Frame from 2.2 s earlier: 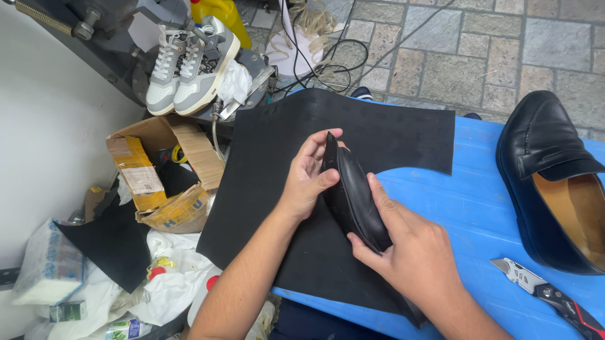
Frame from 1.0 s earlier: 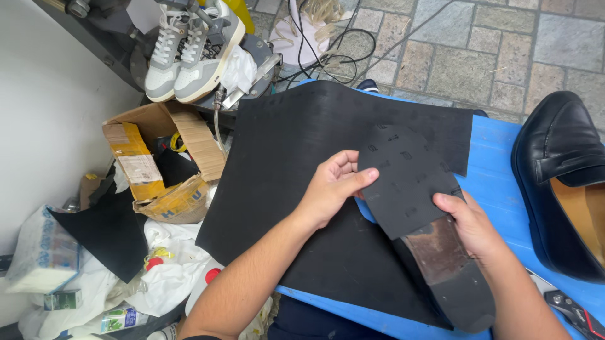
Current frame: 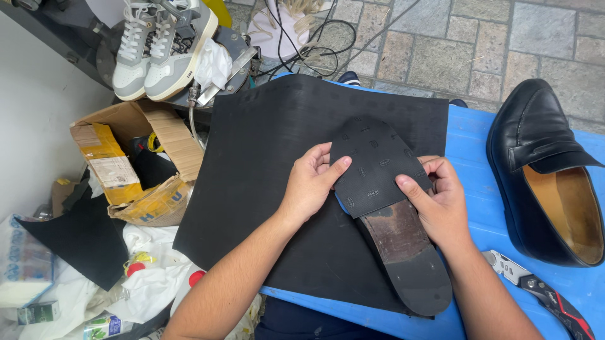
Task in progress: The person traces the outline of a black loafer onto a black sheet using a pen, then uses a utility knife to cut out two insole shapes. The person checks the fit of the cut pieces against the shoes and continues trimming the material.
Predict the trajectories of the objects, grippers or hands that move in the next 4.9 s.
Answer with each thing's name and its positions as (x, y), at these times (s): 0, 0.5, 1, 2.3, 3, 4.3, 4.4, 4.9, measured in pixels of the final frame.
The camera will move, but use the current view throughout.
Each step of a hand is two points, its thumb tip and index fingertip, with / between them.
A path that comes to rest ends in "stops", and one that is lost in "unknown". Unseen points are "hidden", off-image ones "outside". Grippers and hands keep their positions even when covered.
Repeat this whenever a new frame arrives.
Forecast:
black leather loafer: (393, 229) (395, 229) (395, 230) (339, 198) (339, 231) (377, 220) stops
black half-sole cutout: (373, 167) (375, 170) (376, 168) (317, 164) (290, 204) (407, 153) (408, 153) (405, 158)
left hand: (346, 159)/(337, 144) (363, 192)/(348, 153) (371, 209)/(358, 167) (337, 146)/(361, 149) (327, 147)/(340, 150) (361, 151)/(367, 147) stops
right hand: (401, 180)/(414, 175) (400, 184)/(416, 177) (401, 185)/(414, 178) (328, 233)/(331, 189) (352, 202)/(376, 161) (433, 184)/(402, 175) (430, 185)/(402, 173) (411, 189)/(401, 178)

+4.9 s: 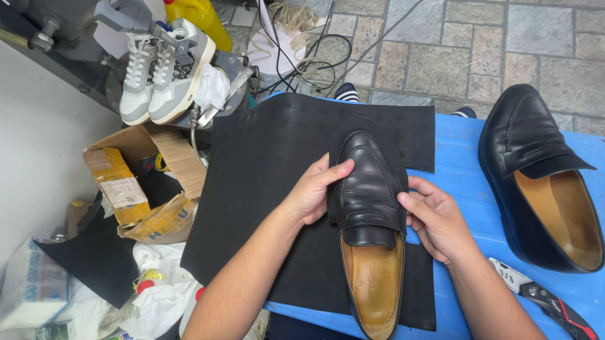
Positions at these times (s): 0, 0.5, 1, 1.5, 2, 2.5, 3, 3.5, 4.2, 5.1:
black leather loafer: (370, 229) (369, 231) (366, 229) (364, 230) (363, 230) (366, 214) outside outside outside outside
black half-sole cutout: (394, 165) (384, 163) (381, 155) (376, 156) (376, 159) (335, 197) (375, 175) (423, 184) (413, 182) (391, 181)
utility knife: (537, 295) (537, 295) (537, 295) (537, 295) (537, 295) (537, 295) (537, 295) (537, 295) (537, 295) (492, 274)
left hand: (349, 161)/(357, 153) (302, 136)/(361, 148) (307, 137)/(360, 148) (344, 162)/(354, 153) (346, 162)/(354, 152) (330, 156)/(333, 148) (317, 154)/(326, 139) (365, 183)/(351, 139) (379, 209)/(378, 200) (362, 229)/(369, 215)
right hand: (403, 195)/(393, 185) (403, 196)/(394, 185) (400, 195)/(391, 186) (398, 194)/(389, 185) (398, 195)/(388, 185) (371, 283)/(393, 211) (524, 329)/(530, 296) outside outside (478, 286)/(480, 249)

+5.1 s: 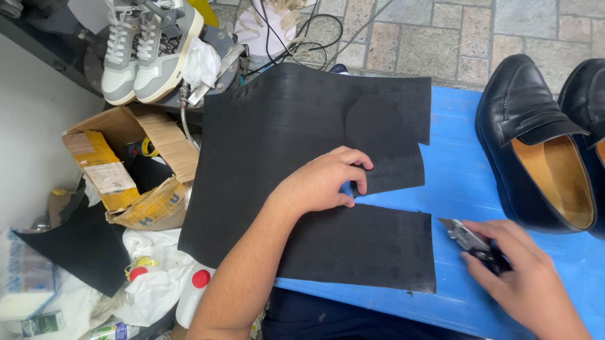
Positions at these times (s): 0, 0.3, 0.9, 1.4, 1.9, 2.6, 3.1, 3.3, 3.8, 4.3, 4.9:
black half-sole cutout: (386, 146) (393, 133) stops
utility knife: (477, 247) (423, 225) (418, 222) (438, 184) (390, 229) (353, 236) (357, 240) (357, 242) (367, 253) (382, 261) (413, 272)
left hand: (353, 208)/(360, 194) (352, 207)/(368, 183) (363, 201)/(370, 184) (364, 190)/(375, 177) (368, 208)/(381, 181) (389, 218)/(379, 173) (396, 228)/(404, 151) stops
right hand: (465, 259)/(467, 223) (417, 239)/(425, 221) (414, 237)/(420, 217) (429, 200)/(441, 185) (392, 242)/(395, 233) (353, 248)/(364, 249) (355, 250)/(369, 256) (357, 254)/(371, 257) (370, 265)/(382, 266) (397, 274)/(402, 269) (424, 286)/(426, 277)

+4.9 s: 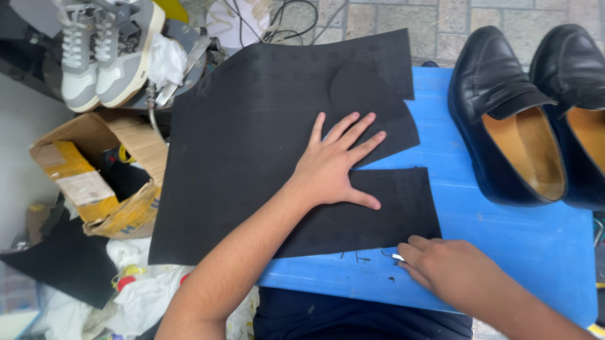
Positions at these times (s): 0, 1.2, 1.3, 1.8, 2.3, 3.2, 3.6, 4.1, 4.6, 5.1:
black half-sole cutout: (374, 109) (403, 112) (405, 112) (407, 124) (310, 83) (456, 137) outside outside outside (602, 105)
utility knife: (399, 258) (518, 217) (520, 218) (451, 241) (372, 196) (518, 192) outside outside outside outside
left hand: (377, 213)/(382, 135) (422, 228)/(385, 140) (422, 229)/(386, 139) (394, 172)/(393, 146) (257, 82)/(267, 77) (350, 126)/(344, 122) (328, 146)/(289, 96) (321, 144)/(286, 97) (308, 134)/(284, 97) (276, 120)/(214, 88)
right hand: (409, 272)/(410, 262) (455, 254)/(441, 232) (459, 252)/(442, 229) (451, 252)/(454, 237) (375, 202)/(374, 189) (514, 166)/(512, 156) outside outside outside outside

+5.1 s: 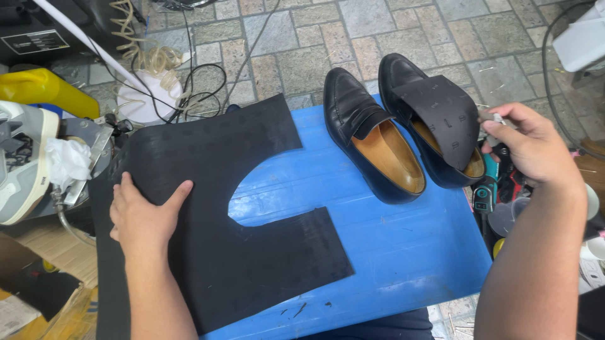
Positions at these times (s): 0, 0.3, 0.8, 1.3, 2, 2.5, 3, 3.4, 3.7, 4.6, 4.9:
large black rubber sheet: (194, 208) (163, 246) (127, 262) (101, 267) (133, 228) (114, 237) (138, 221) stops
utility knife: (499, 142) (410, 182) (255, 252) (258, 262) (228, 273) (162, 306) (163, 304) (173, 238) (171, 236) (178, 291) (191, 287)
left hand: (191, 187)/(123, 173) (196, 192)/(127, 179) (163, 289)/(131, 282) (123, 323)/(41, 325) (157, 293)/(126, 267) (165, 294)/(126, 259) (173, 294)/(125, 265) (194, 316)/(175, 300) (210, 320)/(177, 301) (211, 319)/(184, 281) (213, 319)/(187, 281)
right hand: (490, 126)/(488, 122) (426, 184)/(435, 176) (265, 273)/(259, 235) (270, 281)/(266, 242) (241, 286)/(248, 255) (201, 287)/(189, 286) (195, 289)/(185, 292) (195, 289)/(186, 292) (199, 285)/(189, 291) (209, 276)/(198, 274) (220, 274)/(211, 270)

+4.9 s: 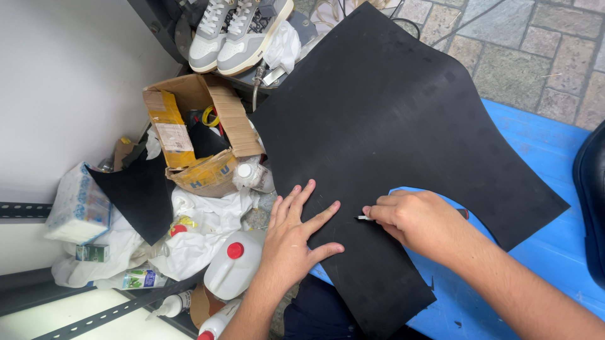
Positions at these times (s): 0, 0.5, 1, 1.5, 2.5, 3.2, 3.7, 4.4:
large black rubber sheet: (378, 137) (378, 137) (378, 137) (378, 137) (393, 129) (374, 133) (373, 117) (363, 117)
utility knife: (367, 218) (388, 229) (408, 244) (471, 257) (550, 310) stops
black half-sole cutout: hidden hidden hidden hidden (402, 255) (390, 247) (387, 270) (485, 319)
left hand: (345, 254)/(339, 208) (345, 252)/(339, 207) (347, 253)/(339, 210) (342, 254)/(348, 212) (405, 226)/(408, 212) (405, 194)/(401, 190) (380, 155)/(379, 155) (384, 146)/(383, 146)
right hand: (376, 222)/(366, 213) (399, 241)/(392, 229) (412, 256)/(407, 242) (465, 265)/(466, 248) (431, 230)/(427, 219) (423, 207)/(415, 204) (419, 252)/(414, 253) outside

